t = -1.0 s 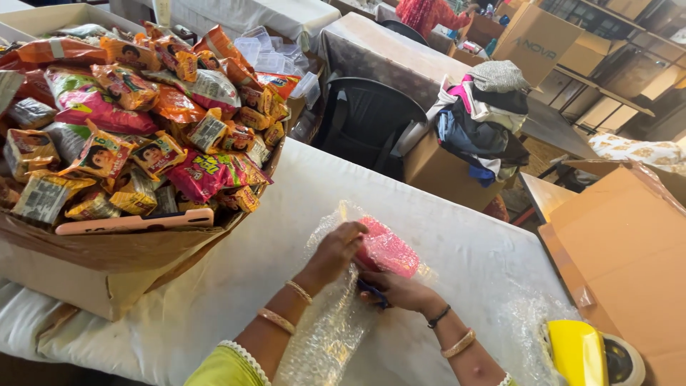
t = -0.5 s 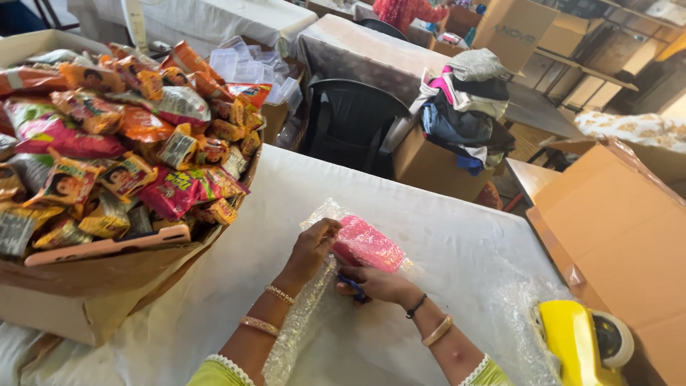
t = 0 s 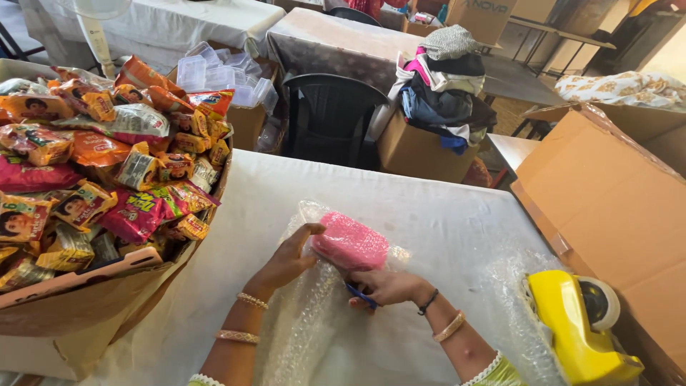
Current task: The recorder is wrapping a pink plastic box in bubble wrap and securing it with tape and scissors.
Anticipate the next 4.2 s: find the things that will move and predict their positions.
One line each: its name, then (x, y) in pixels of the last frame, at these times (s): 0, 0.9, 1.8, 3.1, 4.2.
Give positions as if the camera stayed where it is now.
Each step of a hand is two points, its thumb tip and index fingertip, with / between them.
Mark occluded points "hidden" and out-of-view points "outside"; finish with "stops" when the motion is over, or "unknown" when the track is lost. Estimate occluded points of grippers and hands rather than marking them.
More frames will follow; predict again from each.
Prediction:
blue-handled scissors: (358, 293) (347, 287) (339, 282) (327, 276) (318, 268)
left hand: (315, 257)/(321, 230) (314, 297)/(328, 232) (312, 297)/(329, 233) (309, 267)/(323, 230) (312, 271)/(319, 228)
right hand: (350, 304)/(350, 293) (332, 294)/(340, 285) (325, 288)/(341, 284) (312, 281)/(327, 278) (308, 265)/(319, 269)

